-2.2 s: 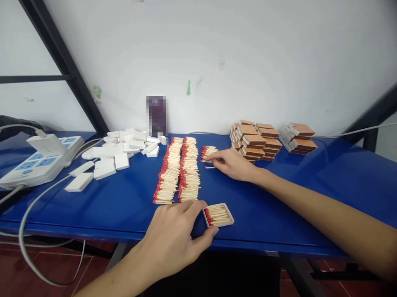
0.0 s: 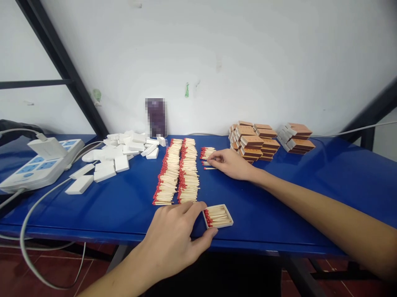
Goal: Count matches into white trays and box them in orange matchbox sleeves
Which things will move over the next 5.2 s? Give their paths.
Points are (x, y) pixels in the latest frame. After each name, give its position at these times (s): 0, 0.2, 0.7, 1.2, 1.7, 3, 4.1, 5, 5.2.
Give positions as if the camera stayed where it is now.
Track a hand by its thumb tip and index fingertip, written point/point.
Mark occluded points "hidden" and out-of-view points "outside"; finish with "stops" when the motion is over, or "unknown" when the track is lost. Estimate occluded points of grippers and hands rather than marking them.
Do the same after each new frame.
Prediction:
small bunch of red-tipped matches: (209, 165) (210, 168) (214, 177) (213, 178) (212, 198) (215, 212) (216, 211) hidden hidden
left hand: (212, 225)/(208, 211) (212, 225)/(208, 211) (213, 226)/(208, 210) (212, 226)/(207, 211) (211, 222)/(206, 210) (211, 225)/(207, 210) (211, 227)/(216, 212) (211, 227)/(222, 216) (212, 225)/(220, 216)
right hand: (210, 162)/(208, 165) (210, 165)/(211, 170) (213, 178)/(217, 179) (217, 178)/(219, 181) (216, 197)/(223, 204) (223, 218)/(222, 223) (220, 214)/(219, 211) (215, 217)/(218, 209) (224, 186)/(225, 182)

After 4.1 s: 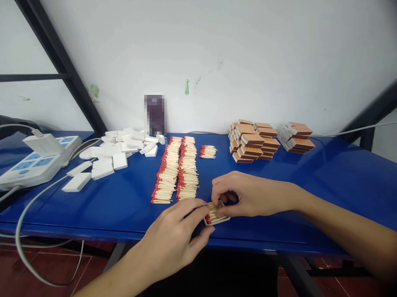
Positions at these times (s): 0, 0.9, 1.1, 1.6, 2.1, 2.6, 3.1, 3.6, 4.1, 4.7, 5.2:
white matchbox tray: (216, 214) (218, 212) (216, 212) (219, 211) (218, 212) (217, 212) (218, 212) (219, 226) hidden hidden hidden
orange matchbox sleeve: (251, 139) (251, 139) (251, 139) (251, 139) (254, 138) (243, 193) (236, 209) (229, 224) (267, 171) (307, 136) (300, 127)
left hand: (209, 226)/(215, 211) (210, 226)/(221, 215) (210, 224)/(219, 216) (210, 223)/(219, 213) (208, 224)/(219, 210) (206, 222)/(214, 203) (209, 224)/(215, 211) (213, 241)/(217, 217) (223, 264)/(220, 216) (221, 235)/(222, 221) (212, 232)/(220, 223)
right hand: (219, 213)/(218, 210) (214, 216)/(217, 208) (223, 185)/(224, 181) (295, 128)/(286, 126) (257, 145)/(247, 139) (255, 200)/(238, 191) (247, 221)/(232, 202) (239, 239)/(225, 221) (280, 179)/(272, 169) (309, 142)/(308, 140) (295, 126)/(308, 119)

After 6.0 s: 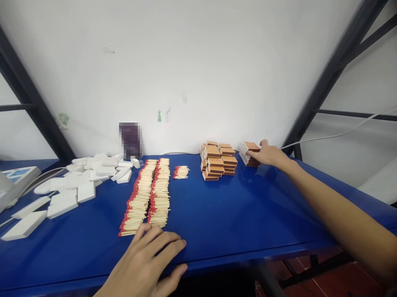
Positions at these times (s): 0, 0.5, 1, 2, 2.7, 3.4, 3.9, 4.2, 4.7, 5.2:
white matchbox tray: (86, 191) (86, 191) (86, 191) (170, 267) (190, 255) (190, 250) stops
orange matchbox sleeve: hidden (215, 163) (215, 163) (215, 163) (214, 165) (230, 192) stops
small bunch of red-tipped matches: hidden hidden hidden hidden hidden hidden hidden (180, 178) (181, 188) (181, 191)
left hand: (181, 259)/(188, 248) (183, 258)/(187, 248) (105, 198)/(103, 185) (167, 277)/(168, 257) (189, 269)/(194, 253) (182, 262)/(190, 248) (184, 262)/(190, 251) (183, 263)/(190, 253) (184, 265)/(190, 253) (186, 267)/(192, 253)
right hand: (246, 151)/(260, 145) (244, 155)/(256, 147) (228, 158)/(229, 155) (191, 185)/(191, 187) (216, 166)/(215, 167) (234, 195)/(237, 192) (186, 180)/(186, 181) (183, 180)/(184, 184) (186, 191)/(185, 195) (186, 194)/(183, 195)

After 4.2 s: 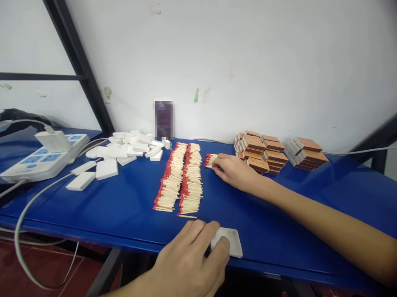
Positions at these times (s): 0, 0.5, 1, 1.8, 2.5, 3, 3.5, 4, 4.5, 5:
small bunch of red-tipped matches: (211, 164) (212, 175) stops
right hand: (215, 167)/(214, 171) (218, 178)/(216, 182) (218, 182)/(213, 182) (215, 175)/(211, 166) (217, 183)/(212, 173) (219, 174)/(216, 176) (220, 176)/(212, 177) (221, 180)/(215, 180) (220, 183)/(219, 187) (216, 181)/(215, 185)

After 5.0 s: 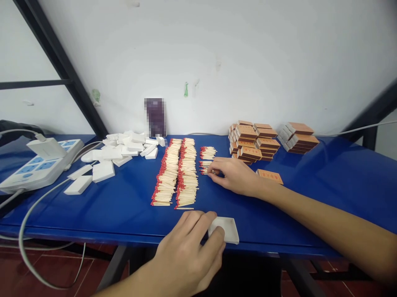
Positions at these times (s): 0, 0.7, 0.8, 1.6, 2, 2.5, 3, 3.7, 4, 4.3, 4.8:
small bunch of red-tipped matches: (207, 170) (209, 175) (209, 175) (209, 175) (210, 176) stops

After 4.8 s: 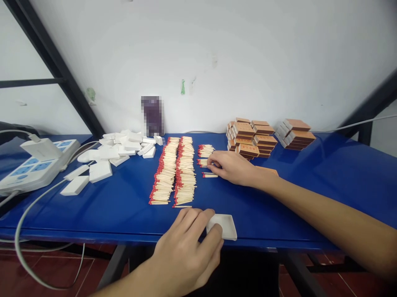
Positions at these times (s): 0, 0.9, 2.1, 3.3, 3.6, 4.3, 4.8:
left hand: (215, 238)/(220, 230) (215, 239)/(219, 232) (216, 238)/(220, 231) (216, 238)/(220, 230) (216, 238)/(220, 231) (211, 232)/(221, 221) (211, 232)/(221, 220)
right hand: (210, 165)/(211, 168) (211, 169)/(211, 174) (211, 164)/(212, 170) (208, 165)/(208, 171) (210, 167)/(209, 171) (206, 181)/(211, 181) (208, 180)/(215, 184)

